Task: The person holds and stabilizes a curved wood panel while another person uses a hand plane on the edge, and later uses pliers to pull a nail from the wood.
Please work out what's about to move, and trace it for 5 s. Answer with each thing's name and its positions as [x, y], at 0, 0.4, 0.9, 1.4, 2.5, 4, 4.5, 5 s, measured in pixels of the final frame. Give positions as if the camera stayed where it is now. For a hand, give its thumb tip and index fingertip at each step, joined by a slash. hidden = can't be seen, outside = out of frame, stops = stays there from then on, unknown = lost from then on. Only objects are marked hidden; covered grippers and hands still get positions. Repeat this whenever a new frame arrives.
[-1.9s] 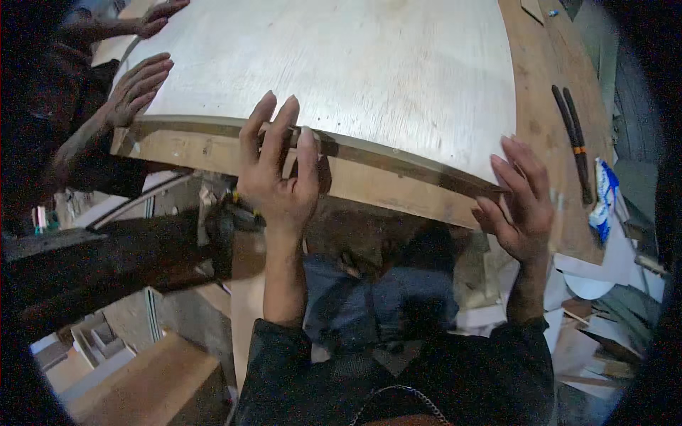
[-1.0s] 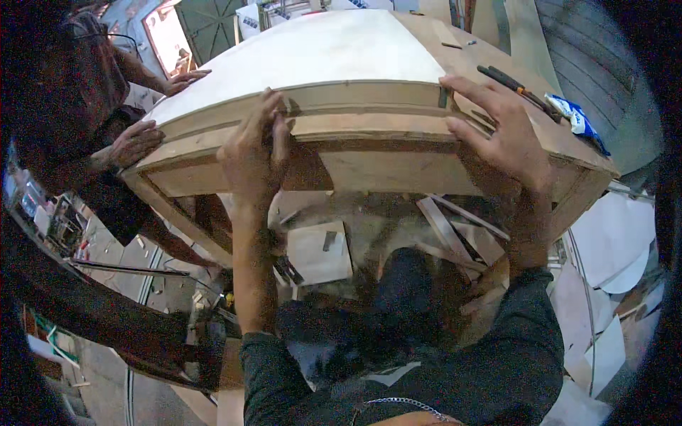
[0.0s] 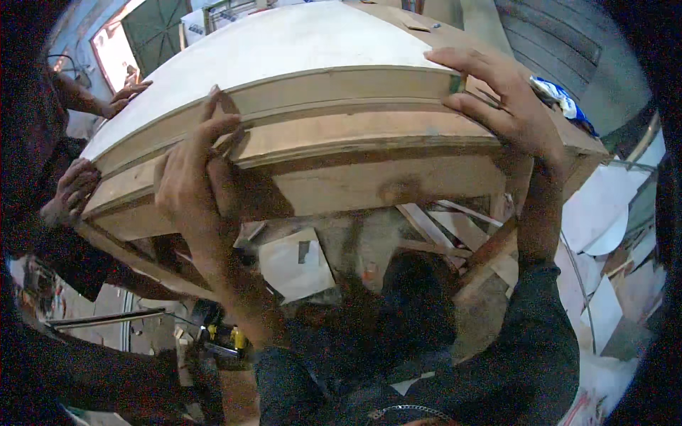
left hand: [216, 138]/[229, 124] [201, 144]/[214, 129] [197, 165]/[185, 136] [196, 165]/[210, 143] [275, 114]/[260, 93] [248, 144]/[249, 132] [236, 147]/[239, 132] [226, 108]/[204, 73]
right hand: [453, 97]/[435, 55] [448, 96]/[433, 59] [456, 89]/[440, 62] [450, 88]/[426, 49] [474, 89]/[458, 63] [457, 93]/[449, 67] [467, 89]/[466, 64] [459, 82]/[461, 63]

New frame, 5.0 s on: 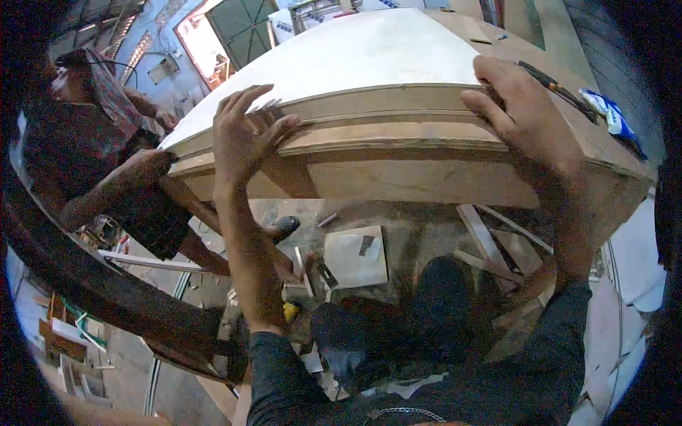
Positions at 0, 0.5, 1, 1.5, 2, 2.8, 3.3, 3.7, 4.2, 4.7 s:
left hand: [286, 114]/[268, 88] [276, 107]/[268, 100] [287, 109]/[275, 103] [282, 101]/[274, 94] [269, 139]/[277, 134] stops
right hand: [472, 94]/[480, 75] [474, 76]/[473, 60] [473, 82]/[477, 64] [481, 81]/[481, 67] [482, 84]/[481, 68] stops

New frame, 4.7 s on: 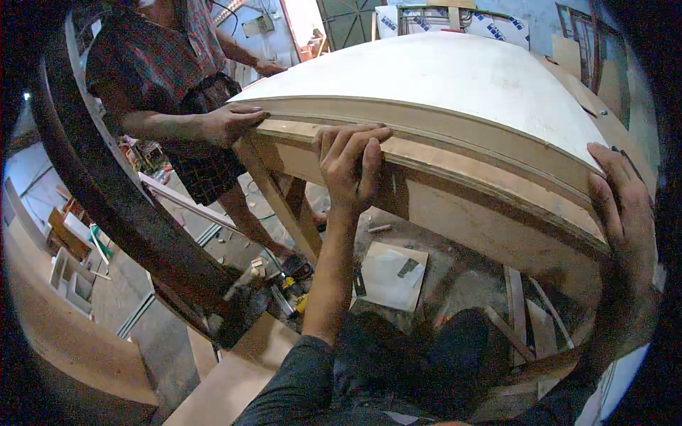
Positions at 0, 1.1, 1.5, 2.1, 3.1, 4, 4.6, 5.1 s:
left hand: [376, 138]/[385, 132] [375, 138]/[383, 132] [375, 137]/[383, 131] [375, 138]/[384, 132] [375, 138]/[383, 132] [375, 137]/[385, 131] [377, 138]/[386, 132] [347, 138]/[357, 126]
right hand: [603, 174]/[601, 152] [599, 174]/[597, 151] [599, 174]/[597, 151] [601, 175]/[600, 151] [600, 176]/[597, 151] [601, 176]/[599, 152] [604, 180]/[600, 155] [579, 179]/[582, 153]

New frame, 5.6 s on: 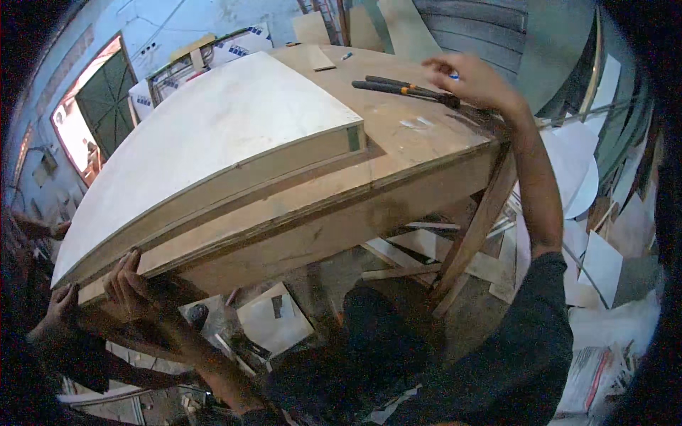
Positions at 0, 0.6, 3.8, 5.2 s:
dark metal plane blade: [259, 349] [259, 349] [259, 349] [309, 347]
left hand: [130, 273]/[135, 253] [133, 267]/[139, 248] [149, 246]/[135, 232] [303, 350]/[292, 345]
right hand: [430, 80]/[429, 68] [437, 101]/[440, 95] [336, 300]/[323, 265] [311, 330]/[307, 319]

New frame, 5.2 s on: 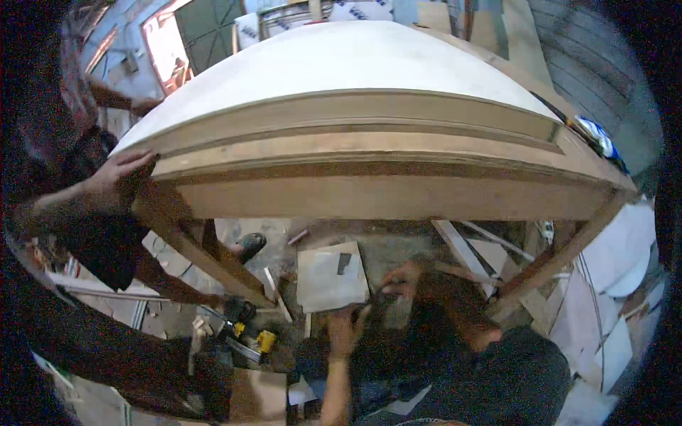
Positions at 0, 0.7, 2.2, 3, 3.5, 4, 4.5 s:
dark metal plane blade: [376, 312] [496, 253] [539, 193] [539, 186] [510, 205] [510, 203] [505, 203]
left hand: [368, 313]/[358, 305] [460, 269]/[455, 290] [421, 119]/[411, 83] [424, 98]/[399, 87] [421, 103]/[402, 92] [423, 100]/[401, 89] [424, 98]/[404, 92]
right hand: [389, 295]/[386, 284] [494, 310]/[498, 269] [516, 179]/[519, 154] [519, 181]/[519, 146] [507, 194]/[504, 174] [501, 189]/[507, 173] [495, 179]/[501, 171]

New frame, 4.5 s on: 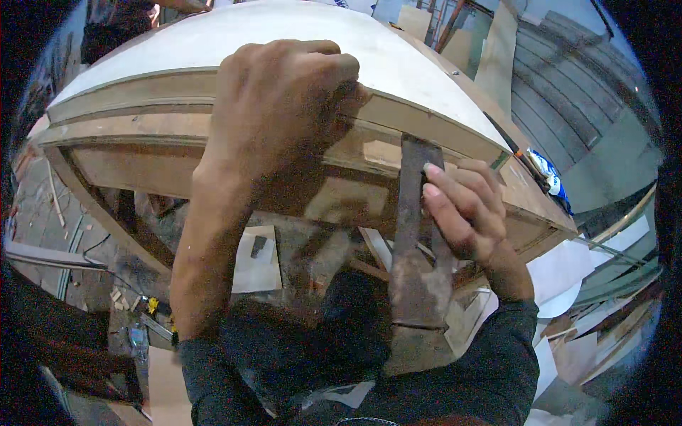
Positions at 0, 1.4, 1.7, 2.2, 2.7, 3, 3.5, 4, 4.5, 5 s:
dark metal plane blade: [420, 232] [503, 265] [505, 263] [491, 234] [477, 236] [458, 234] [497, 251] [490, 292] [502, 246] [285, 259]
left hand: [357, 93]/[335, 83] [337, 88]/[328, 75] [344, 88]/[329, 77] [333, 87]/[326, 74] [350, 89]/[328, 79] [348, 94]/[329, 80] [362, 78]/[347, 66] [136, 103]/[137, 84] [136, 111]/[144, 105] [138, 109]/[146, 95]
right hand: [419, 197]/[427, 192] [475, 249]/[514, 238] [492, 241]/[519, 230] [484, 219]/[499, 198] [469, 216]/[483, 200] [459, 216]/[469, 206] [497, 238]/[509, 236] [475, 287]/[481, 272] [500, 262]/[485, 225] [314, 265]/[280, 269]

